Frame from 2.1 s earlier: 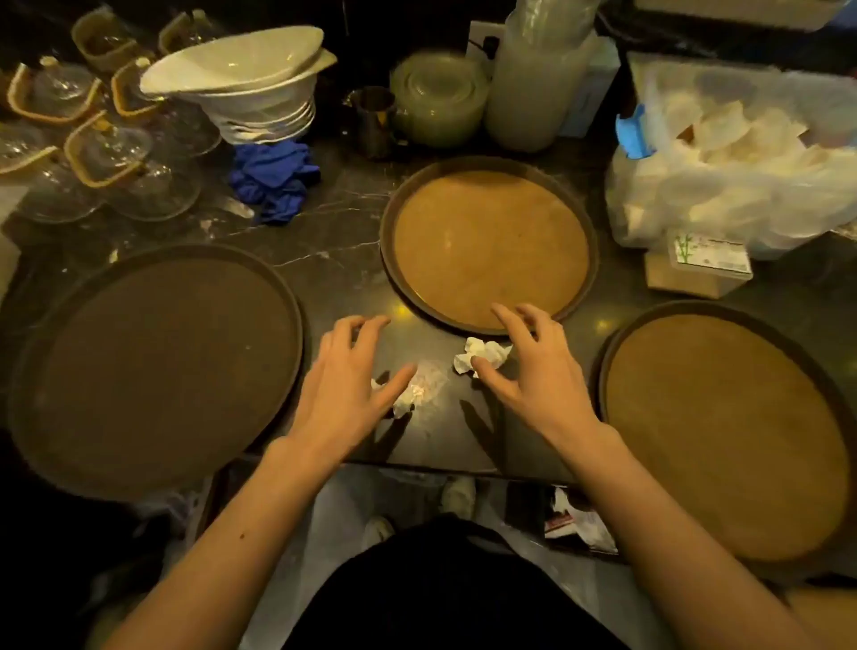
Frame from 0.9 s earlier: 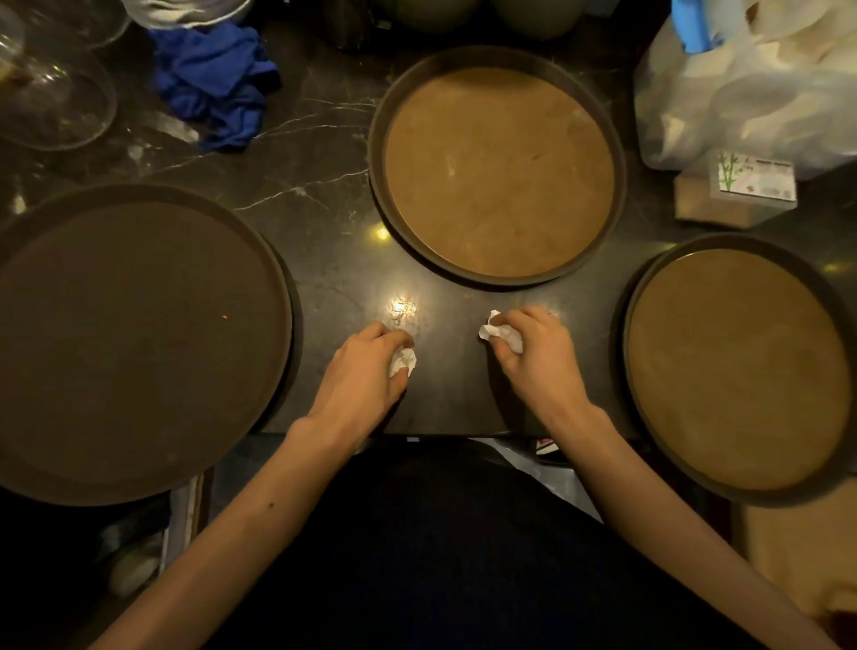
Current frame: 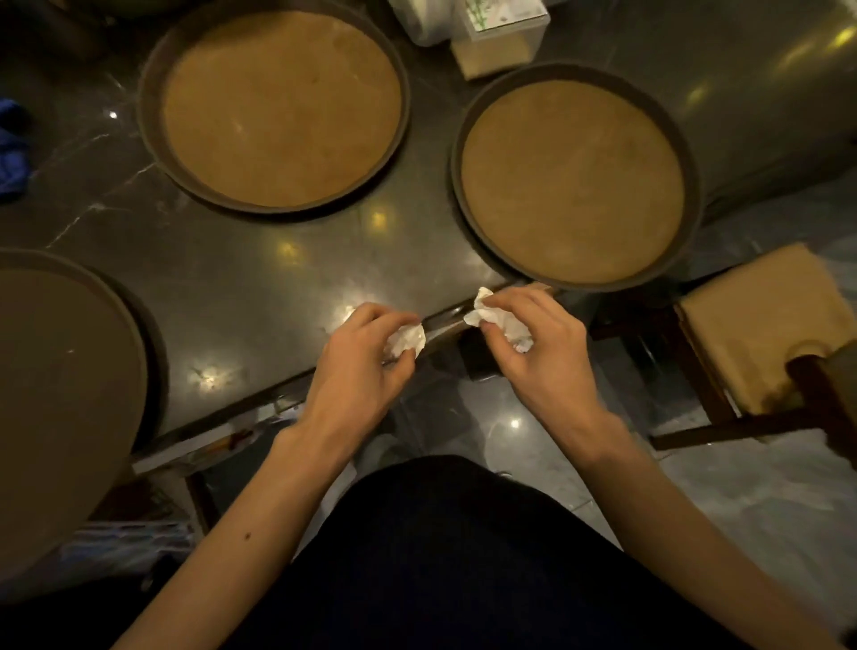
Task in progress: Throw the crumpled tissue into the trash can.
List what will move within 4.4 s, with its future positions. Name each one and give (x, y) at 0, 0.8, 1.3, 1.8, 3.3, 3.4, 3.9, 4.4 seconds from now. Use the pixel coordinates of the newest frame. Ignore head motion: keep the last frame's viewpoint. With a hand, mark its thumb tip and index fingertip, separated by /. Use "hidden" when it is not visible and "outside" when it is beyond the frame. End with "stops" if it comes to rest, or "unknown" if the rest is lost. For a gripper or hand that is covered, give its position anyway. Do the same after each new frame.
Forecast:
crumpled white tissue: (406, 340) (703, 418) (691, 389) (713, 381) (523, 344) (523, 345) (533, 351) (591, 352)
crumpled white tissue: (498, 320) (820, 457) (800, 411) (796, 360) (566, 336) (563, 336) (583, 340) (583, 340)
left hand: (421, 351)/(428, 320) (709, 424)/(717, 393) (701, 396)/(703, 367) (722, 384)/(710, 362) (528, 347)/(518, 335) (528, 348)/(518, 335) (539, 355)/(528, 344) (600, 357)/(585, 348)
right hand: (498, 326)/(495, 305) (775, 443)/(783, 424) (760, 410)/(762, 390) (753, 364)/(745, 349) (553, 343)/(546, 330) (549, 345)/(545, 330) (564, 349)/(563, 326) (624, 361)/(618, 337)

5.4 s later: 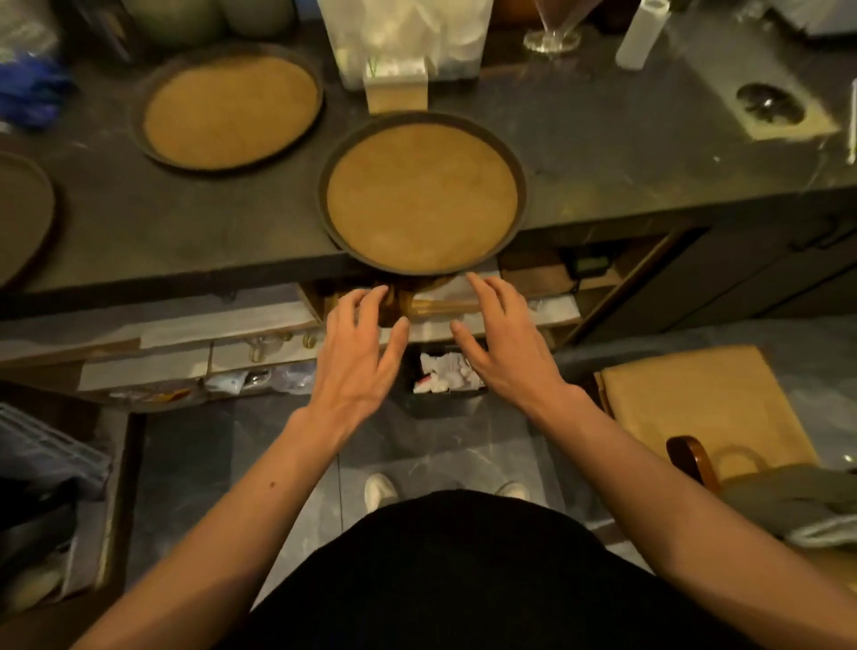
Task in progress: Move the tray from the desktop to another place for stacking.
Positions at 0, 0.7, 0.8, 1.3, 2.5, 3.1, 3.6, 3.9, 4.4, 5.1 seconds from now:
round tan-lined tray: (422, 194) (422, 194) (422, 194) (428, 186) (402, 207) (313, 240) (136, 332) outside outside outside
left hand: (400, 315)/(381, 285) (365, 209)/(336, 183) (373, 194)/(338, 171) (364, 189)/(319, 174) (329, 184)/(289, 175) (211, 251)/(139, 255) outside outside outside outside
right hand: (454, 318)/(471, 271) (459, 214)/(488, 166) (473, 198)/(503, 150) (502, 179)/(531, 144) (479, 175)/(518, 161) (387, 173)/(413, 144) (186, 233)/(215, 188) (36, 283)/(72, 233) outside/(24, 202) outside/(35, 153)

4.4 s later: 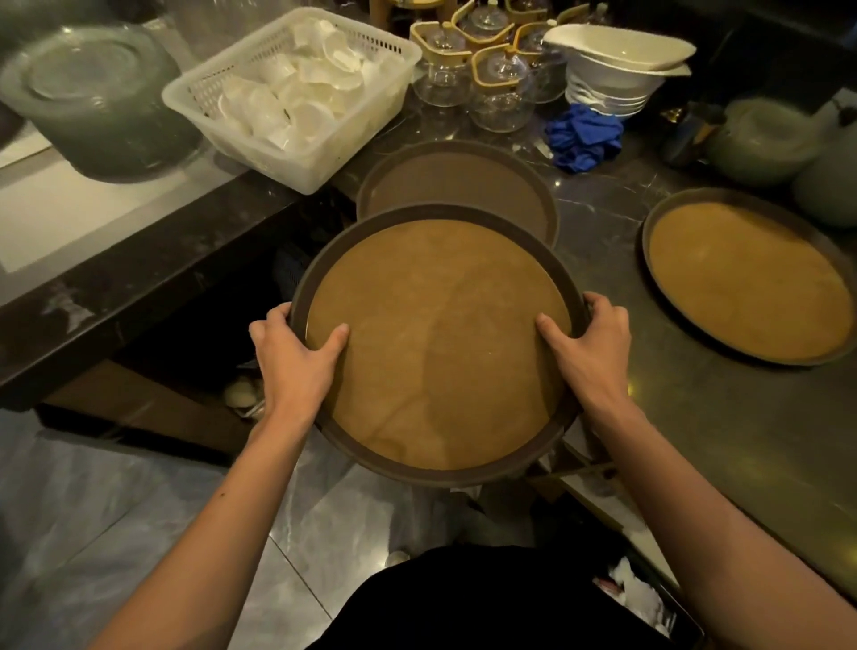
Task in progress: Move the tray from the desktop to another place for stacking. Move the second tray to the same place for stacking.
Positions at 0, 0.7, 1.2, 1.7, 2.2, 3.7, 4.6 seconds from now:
round tan-lined tray: (439, 343) (464, 259) (459, 242) (456, 244) (455, 243) (426, 224) (426, 224)
left hand: (349, 317)/(293, 298) (400, 216)/(358, 202) (398, 193)/(361, 179) (397, 200)/(359, 183) (395, 195)/(359, 175) (667, 332)/(671, 288) (704, 261)/(702, 226)
right hand: (543, 307)/(585, 284) (545, 221)/(579, 212) (528, 207)/(565, 203) (524, 209)/(560, 203) (525, 213)/(568, 208) (745, 375)/(787, 359) (818, 321)/outside

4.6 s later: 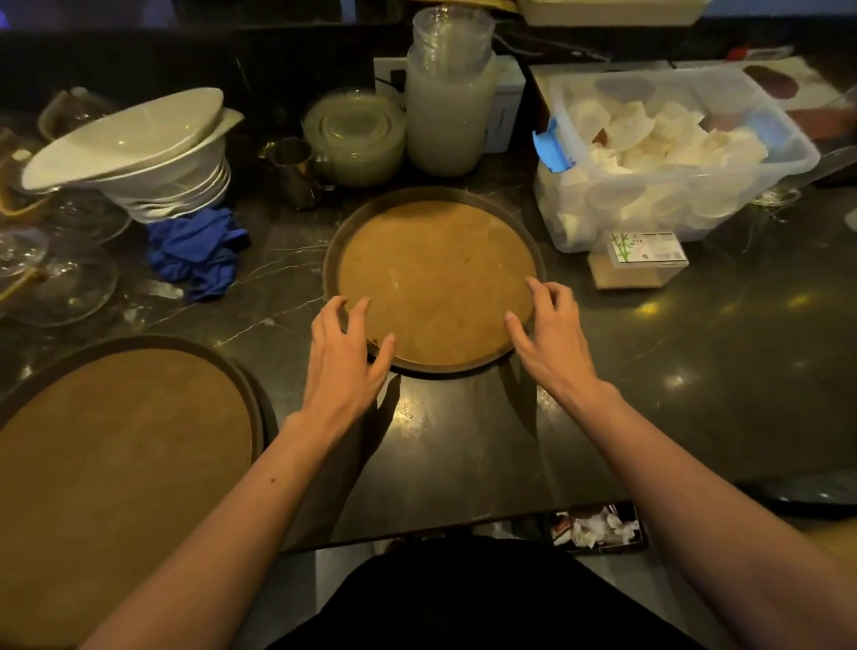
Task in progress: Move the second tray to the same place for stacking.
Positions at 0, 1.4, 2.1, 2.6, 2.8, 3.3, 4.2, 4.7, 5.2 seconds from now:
round tan-lined tray: (435, 281) (435, 301) (404, 324) (394, 388) (363, 441) (158, 594) (122, 507) (130, 483) (129, 486)
left hand: (392, 336)/(364, 297) (373, 284)/(316, 260) (322, 310)/(249, 267) (289, 395)/(190, 353) (242, 481)/(119, 455) outside outside outside outside
right hand: (509, 311)/(531, 276) (502, 280)/(538, 248) (500, 298)/(554, 248) (496, 349)/(550, 282) (461, 384)/(505, 306) (251, 477)/(290, 386) (193, 417)/(235, 356) (190, 392)/(223, 342) (200, 387)/(216, 349)

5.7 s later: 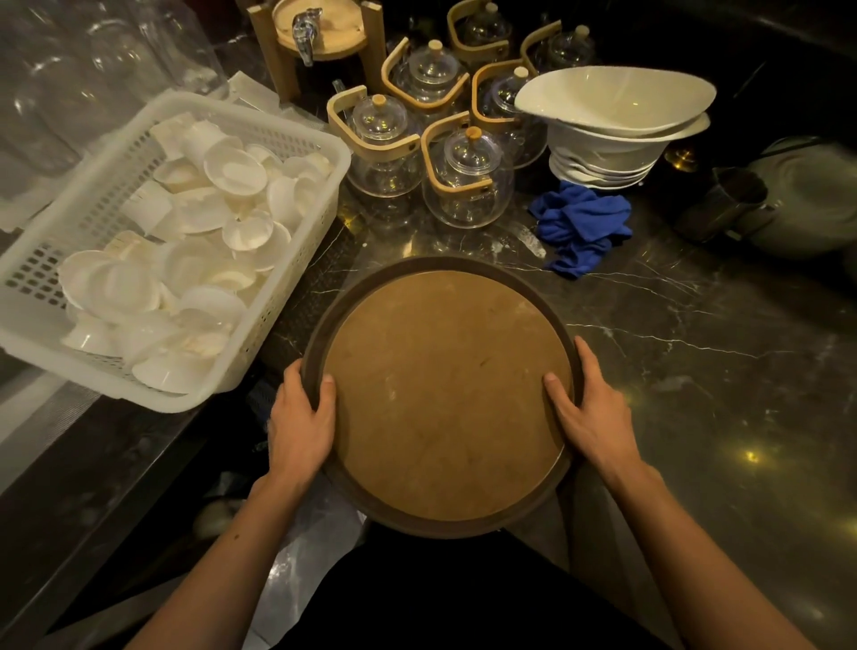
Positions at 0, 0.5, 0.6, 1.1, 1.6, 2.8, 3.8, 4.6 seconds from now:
round tan-lined tray: (442, 395) (441, 413) (445, 424) (466, 480) outside hidden hidden hidden
left hand: (331, 372)/(305, 355) (345, 386)/(315, 359) (347, 390)/(319, 360) (327, 487)/(276, 450) outside unknown
right hand: (548, 374)/(577, 336) (546, 411)/(596, 373) (554, 428)/(607, 389) (598, 449)/(642, 381) outside/(378, 516) unknown

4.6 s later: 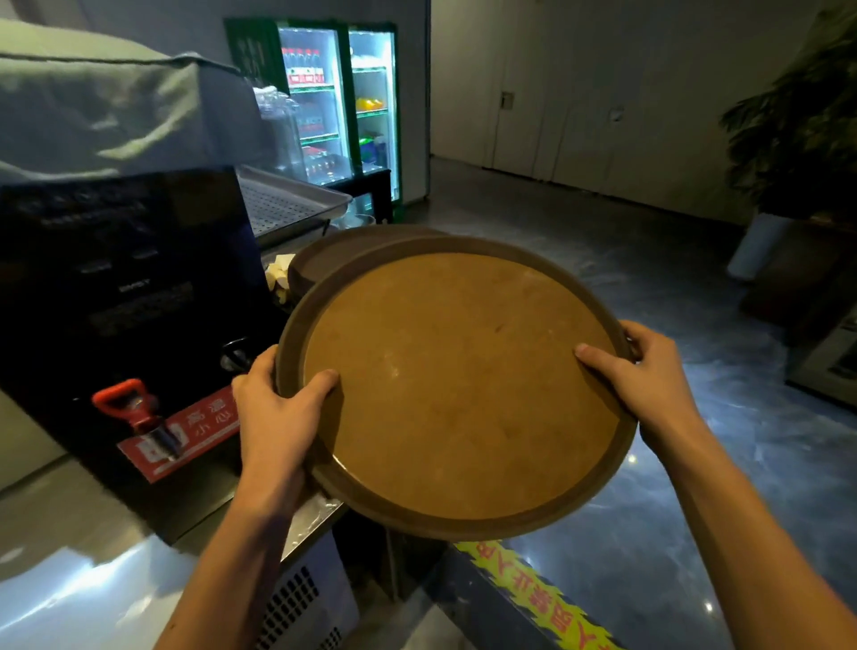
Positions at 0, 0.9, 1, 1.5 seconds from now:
round tan-lined tray: (458, 386) (406, 277) stops
left hand: (341, 363)/(302, 337) (333, 271)/(326, 291) (333, 272)/(327, 297) (336, 276)/(324, 299)
right hand: (575, 340)/(597, 314) (460, 241)/(467, 238) (455, 238)/(467, 240) (453, 234)/(468, 238)

